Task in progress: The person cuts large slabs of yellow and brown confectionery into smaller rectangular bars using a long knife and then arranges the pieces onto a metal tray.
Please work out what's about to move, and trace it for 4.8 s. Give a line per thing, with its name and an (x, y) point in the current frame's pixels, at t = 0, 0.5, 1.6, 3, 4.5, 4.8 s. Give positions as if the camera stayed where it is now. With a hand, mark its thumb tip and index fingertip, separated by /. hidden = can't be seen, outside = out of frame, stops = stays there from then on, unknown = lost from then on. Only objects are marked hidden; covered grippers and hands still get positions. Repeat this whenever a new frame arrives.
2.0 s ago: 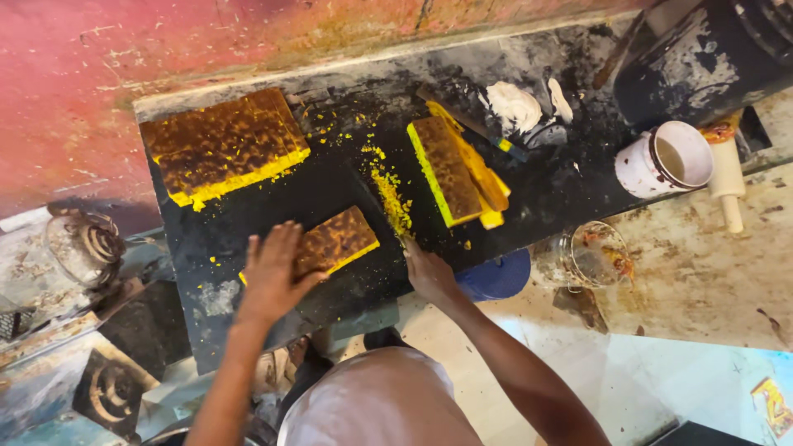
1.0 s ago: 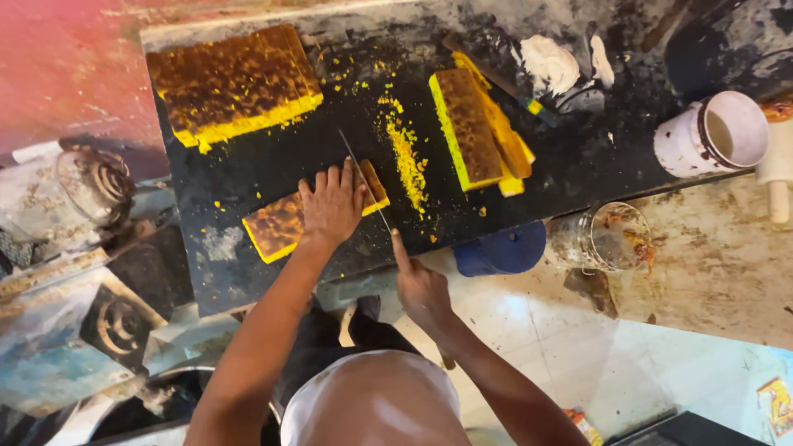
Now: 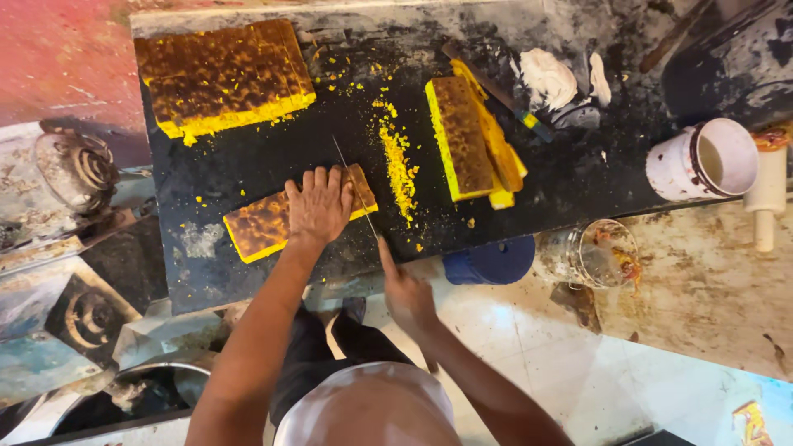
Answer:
long knife with wooden handle: (379, 243) (399, 285) (366, 234) (359, 243) (365, 250) (342, 241)
left hand: (351, 187)/(336, 170) (361, 190)/(333, 167) (336, 187)/(324, 176) (328, 191)/(315, 182) (297, 253)/(260, 186) (291, 248)/(269, 201)
right hand: (392, 286)/(387, 241) (416, 318)/(407, 278) (377, 274)/(374, 229) (367, 275)/(366, 228) (369, 277)/(368, 241) (356, 275)/(349, 240)

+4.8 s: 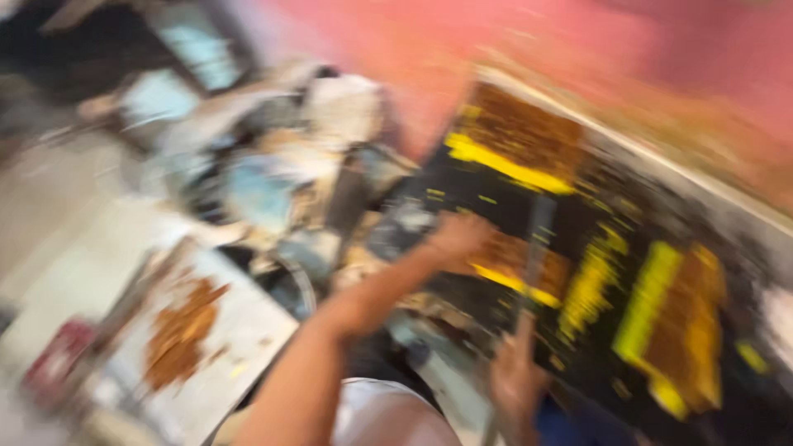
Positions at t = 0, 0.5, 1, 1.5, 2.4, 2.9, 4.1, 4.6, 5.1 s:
long knife with wooden handle: (523, 310) (532, 295) (555, 340) (548, 333) (542, 352) (546, 325) (537, 323) (539, 308) (535, 315)
yellow cake strip with dark mottled top: (506, 263) (531, 257) (523, 260) (533, 271) stops
left hand: (474, 275)/(492, 233) (496, 271)/(515, 226) (529, 290)/(537, 227) (555, 268)/(552, 250) (555, 267)/(551, 250) (553, 268)/(549, 253) (545, 261)/(537, 243) stops
right hand: (507, 342)/(529, 315) (517, 323)/(542, 297) (534, 351)/(566, 328) (528, 361)/(561, 331) (527, 379)/(552, 349) (528, 351)/(552, 325) (522, 350)/(549, 317) (524, 341)/(549, 312) (520, 341)/(542, 313)

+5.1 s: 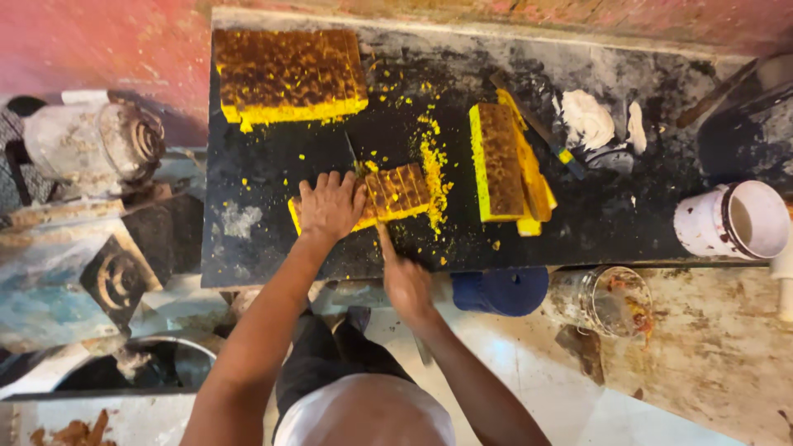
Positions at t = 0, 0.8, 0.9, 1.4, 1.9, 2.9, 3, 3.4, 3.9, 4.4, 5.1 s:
long knife with wooden handle: (384, 235) (375, 237) (375, 237) (382, 258) (373, 238) (365, 239) (365, 239) (359, 230) (371, 262) (367, 250) (357, 245)
left hand: (360, 189)/(348, 179) (351, 191)/(338, 178) (351, 190)/(338, 178) (349, 189)/(338, 179) (350, 192)/(338, 181) (340, 195)/(327, 181) (340, 194)/(328, 181) (338, 194)/(327, 183) (338, 195)/(325, 182) (334, 195)/(322, 184) (330, 196)/(321, 186)
right hand: (388, 263)/(387, 230) (382, 274)/(383, 232) (381, 270)/(380, 228) (385, 285)/(385, 247) (380, 272)/(379, 235) (372, 274)/(370, 227) (376, 286)/(374, 237) (369, 271)/(369, 228) (382, 296)/(374, 254) (373, 285)/(374, 242) (370, 295)/(366, 249)

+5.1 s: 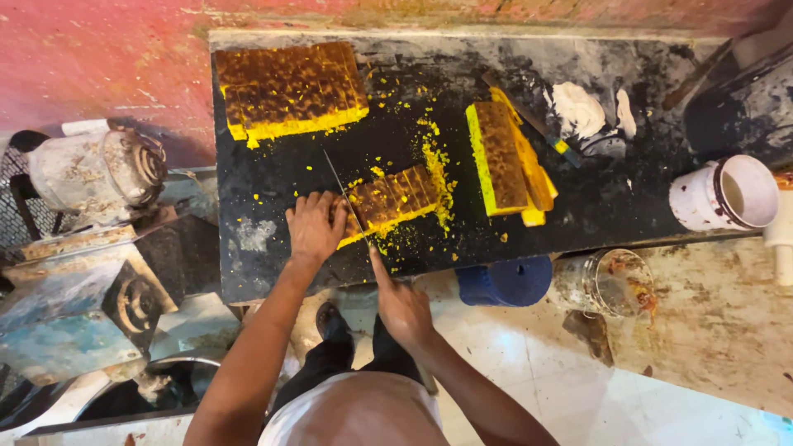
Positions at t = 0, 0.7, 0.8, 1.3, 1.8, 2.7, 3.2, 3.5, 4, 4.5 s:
long knife with wooden handle: (373, 254) (369, 253) (370, 255) (373, 251) (362, 261) (366, 271) (352, 255) (348, 259) (343, 257) (364, 294)
left hand: (342, 209)/(333, 200) (342, 207)/(334, 204) (341, 208)/(334, 203) (336, 209)/(326, 198) (330, 207)/(324, 202) (330, 211)/(321, 206) (319, 217)/(306, 203) (320, 218)/(311, 209) (319, 224)/(310, 210) (315, 224)/(307, 208)
right hand: (389, 302)/(382, 257) (384, 289)/(378, 252) (384, 290)/(375, 253) (383, 285)/(379, 244) (374, 297)/(368, 253) (377, 304)/(364, 267) (364, 291)/(357, 246) (357, 294)/(350, 248) (356, 296)/(347, 251) (375, 313)/(358, 273)

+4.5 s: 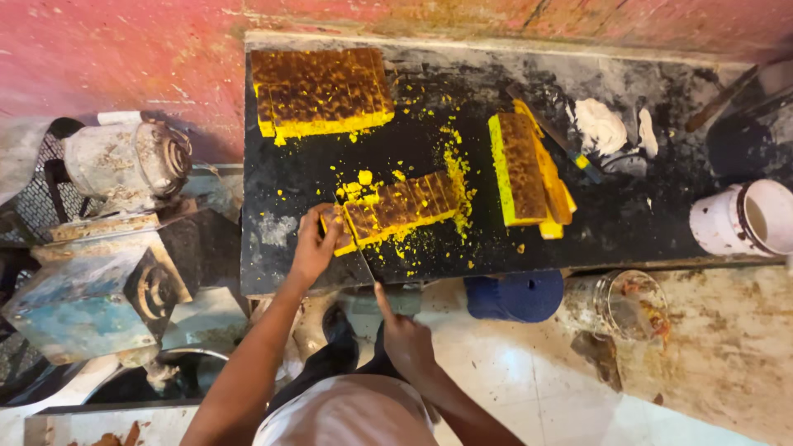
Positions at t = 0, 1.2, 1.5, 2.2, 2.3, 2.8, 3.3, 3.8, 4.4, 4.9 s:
long knife with wooden handle: (380, 295) (359, 282) (355, 273) (490, 229) (488, 209) stops
yellow cake strip with dark mottled top: (392, 211) (388, 213) (390, 213) (401, 213) (407, 214) (402, 211) (386, 193) (334, 152) (338, 151) (343, 151)
left hand: (338, 222)/(331, 207) (329, 232)/(324, 210) (327, 231)/(321, 210) (379, 252)/(341, 202) (388, 255)/(355, 199) (389, 247)/(375, 197) (367, 217)/(368, 177) (323, 184)/(306, 123) (323, 185)/(291, 137) (380, 231)/(354, 202)
right hand: (391, 313)/(377, 272) (365, 306)/(355, 259) (366, 308)/(356, 266) (486, 235)/(502, 209) (470, 236)/(495, 203) (435, 234)/(416, 179) (426, 204)/(413, 162) (376, 171)/(360, 114) (398, 192)/(385, 179) (460, 155)/(453, 143)

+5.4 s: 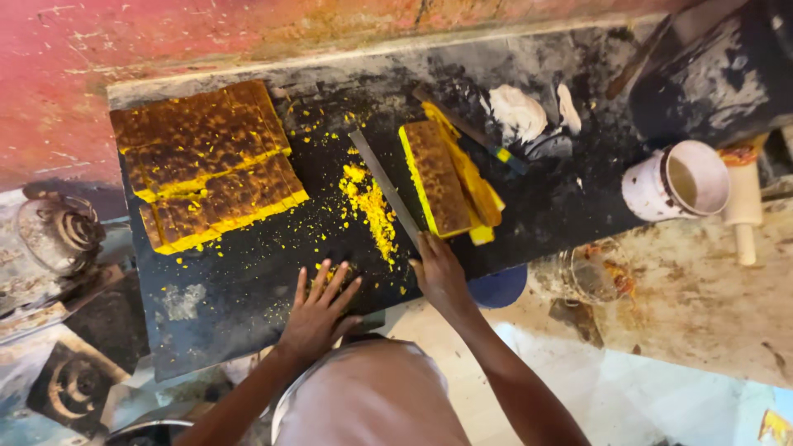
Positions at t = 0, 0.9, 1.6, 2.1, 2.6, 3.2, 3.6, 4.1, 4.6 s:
long knife with wooden handle: (411, 228) (490, 233) (495, 215) (483, 234) (483, 234) (483, 234) (481, 218) (474, 256) (355, 316)
yellow cake strip with lighter brown top: (436, 178) (436, 171) (389, 177) (376, 197) (274, 299) (289, 282) (290, 280) (296, 280) (260, 287)
left hand: (360, 318)/(358, 277) (478, 185)/(437, 148) (392, 184)/(390, 175) (363, 254)/(355, 181) (242, 356)/(255, 277) (256, 321)/(197, 293) (278, 324)/(229, 286) (321, 300)/(302, 258) (306, 260)/(295, 239)
right hand: (412, 257)/(422, 230) (488, 271)/(498, 241) (498, 231)/(506, 200) (417, 167)/(384, 163) (344, 282)/(338, 272) (345, 282)/(355, 257) (495, 245)/(493, 221) (479, 288)/(484, 269) (375, 368)/(366, 322)

